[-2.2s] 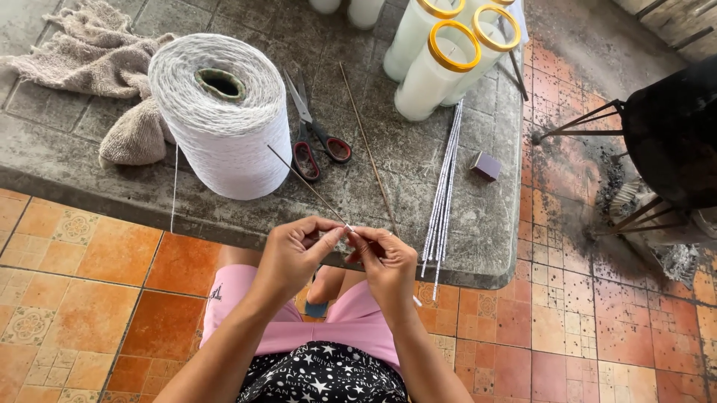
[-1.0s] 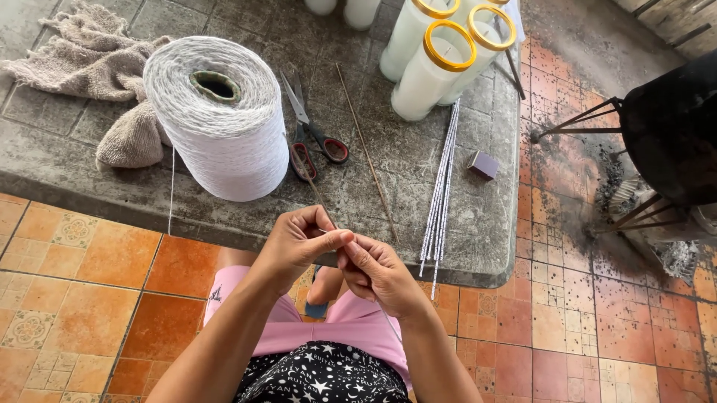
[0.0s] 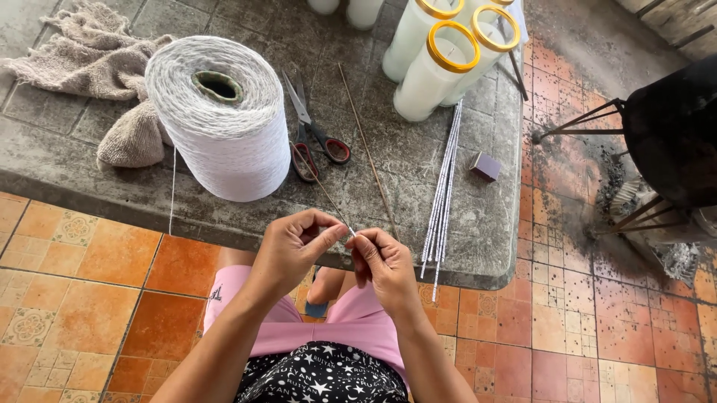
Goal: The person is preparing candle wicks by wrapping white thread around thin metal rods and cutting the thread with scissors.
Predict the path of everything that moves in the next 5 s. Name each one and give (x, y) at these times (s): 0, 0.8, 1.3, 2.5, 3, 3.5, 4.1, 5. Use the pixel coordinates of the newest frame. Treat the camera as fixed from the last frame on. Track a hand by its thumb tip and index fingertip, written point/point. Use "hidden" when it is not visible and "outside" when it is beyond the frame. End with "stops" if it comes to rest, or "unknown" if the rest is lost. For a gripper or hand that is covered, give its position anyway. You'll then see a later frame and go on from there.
thin rod wrapped in white thread: (354, 235) (354, 247) (344, 252) (343, 240) (344, 246) (349, 238) (361, 246) (361, 249)
left hand: (343, 227)/(345, 225) (349, 231)/(349, 231) (352, 238)/(337, 241) (342, 233)/(329, 234) (348, 237)/(343, 232) (343, 222)/(346, 220) (348, 234)/(349, 232) (346, 227)/(348, 218)
right hand: (358, 237)/(347, 248) (358, 239)/(347, 252) (348, 244)/(335, 260) (340, 246)/(341, 248) (336, 245)/(342, 238) (341, 242)/(342, 237) (344, 250)/(357, 240) (356, 237)/(350, 246)

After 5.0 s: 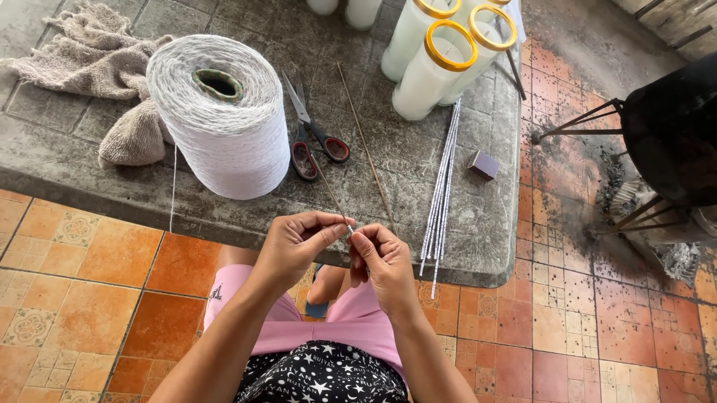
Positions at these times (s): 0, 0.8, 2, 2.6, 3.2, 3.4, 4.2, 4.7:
thin rod wrapped in white thread: (360, 246) (351, 260) (359, 265) (357, 265) (357, 265) (360, 265) (365, 270) (365, 272)
left hand: (345, 225)/(347, 216) (355, 232)/(346, 233) (346, 229)/(341, 238) (342, 222)/(329, 228) (341, 226)/(325, 233) (337, 221)/(341, 225) (354, 235)/(347, 236) (356, 236)/(344, 238)
right hand: (355, 234)/(349, 243) (351, 240)/(340, 251) (354, 244)/(346, 270) (352, 245)/(346, 272) (352, 248)/(346, 274) (354, 246)/(349, 270) (348, 244)/(341, 253) (352, 245)/(342, 262)

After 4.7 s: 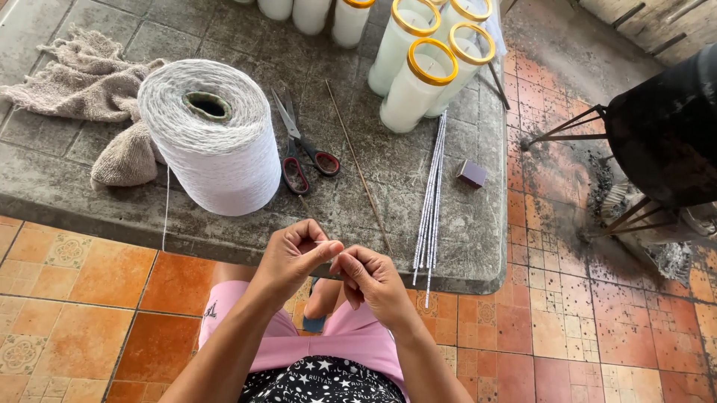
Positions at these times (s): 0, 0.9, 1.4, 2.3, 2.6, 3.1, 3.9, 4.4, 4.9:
left hand: (347, 245)/(336, 248) (336, 241)/(344, 236) (333, 235)/(335, 228) (338, 248)/(343, 246) (337, 242)/(339, 244) (338, 241)/(341, 242) (337, 246)/(330, 255) (340, 253)/(332, 254) (340, 243)/(349, 229)
right hand: (343, 255)/(334, 272) (347, 258)/(341, 278) (351, 249)/(341, 267) (348, 247)/(342, 267) (343, 251)/(342, 258) (347, 252)/(339, 273) (343, 255)/(331, 265) (343, 255)/(332, 271) (347, 250)/(340, 260)

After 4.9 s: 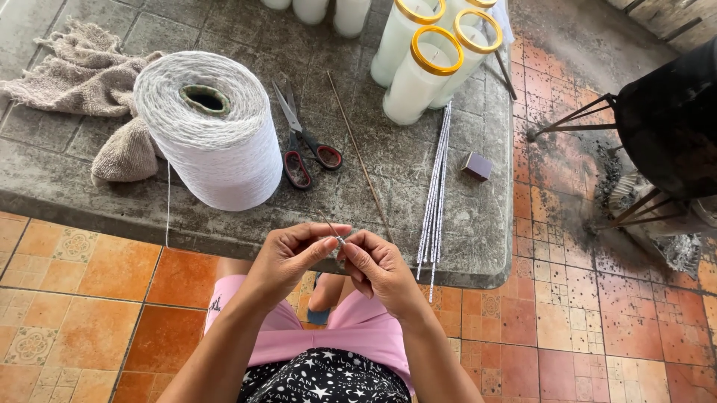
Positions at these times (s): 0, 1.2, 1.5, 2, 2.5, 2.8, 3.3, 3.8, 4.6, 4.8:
thin rod wrapped in white thread: (369, 281) (371, 282) (374, 284) (373, 285) (376, 287) (378, 289) stops
left hand: (341, 238)/(351, 224) (335, 237)/(328, 237) (335, 231)/(336, 229) (343, 236)/(335, 240) (336, 233)/(340, 230) (339, 246)/(324, 247) (333, 238)/(323, 243) (330, 237)/(323, 240) (323, 240)/(325, 220) (330, 235)/(335, 231)
right hand: (349, 245)/(342, 254) (333, 251)/(339, 246) (346, 244)/(337, 257) (342, 246)/(335, 267) (345, 244)/(341, 268) (342, 248)/(340, 271) (341, 251)/(338, 274) (342, 250)/(340, 275) stops

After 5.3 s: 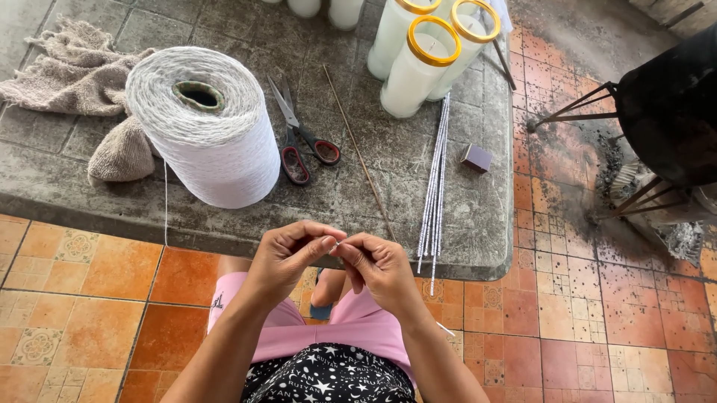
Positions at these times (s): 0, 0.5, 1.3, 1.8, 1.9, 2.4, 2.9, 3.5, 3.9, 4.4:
thin rod wrapped in white thread: (380, 276) (383, 276) (389, 274) (409, 266) (408, 266) (413, 269) (403, 272) (415, 278) (392, 279) (385, 276)
left hand: (338, 235)/(342, 231) (340, 239)/(346, 231) (337, 243)/(336, 230) (335, 255)/(339, 267) (331, 250)/(331, 259) (345, 264)/(349, 280) (339, 248)/(337, 251) (335, 237)/(340, 234) (327, 243)/(333, 240) (308, 230)/(320, 242)
right hand: (341, 246)/(336, 258) (348, 246)/(340, 252) (345, 243)/(342, 242) (341, 249)/(347, 251) (342, 258)/(347, 260) (345, 244)/(352, 252) (353, 247)/(358, 248) (343, 234)/(345, 228) (349, 236)/(349, 234) (339, 234)/(332, 229)

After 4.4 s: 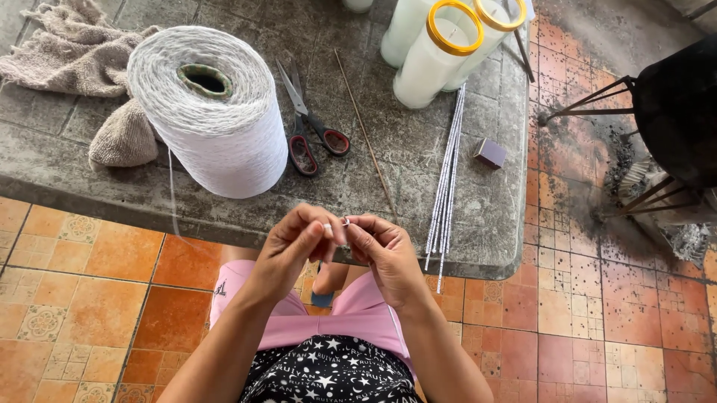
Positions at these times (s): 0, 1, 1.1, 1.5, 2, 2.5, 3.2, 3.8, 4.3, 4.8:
thin rod wrapped in white thread: (397, 273) (403, 269) (400, 269) (402, 254) (437, 248) (423, 259) (429, 261) (434, 268) (435, 265) (450, 265)
scissors with black and red handles: (307, 118) (304, 122) (305, 121) (306, 178) (352, 301) (377, 253) (347, 250) (359, 227) (353, 233) (337, 238)
left hand: (319, 223)/(332, 236) (337, 142)/(313, 105) (335, 142)/(311, 97) (287, 199)/(294, 154) (373, 322)/(372, 309) (386, 284)/(384, 283) (366, 271)/(363, 239) (338, 268)/(347, 225) (352, 284)/(347, 240) (356, 263)/(353, 264)
right hand: (350, 228)/(343, 222) (359, 223)/(347, 220) (348, 226)/(338, 223) (355, 216)/(347, 210) (408, 195)/(411, 191) (390, 208)/(394, 204) (398, 204)/(397, 207) (384, 209)/(387, 214) (378, 212)/(381, 215) (355, 236)/(355, 238)

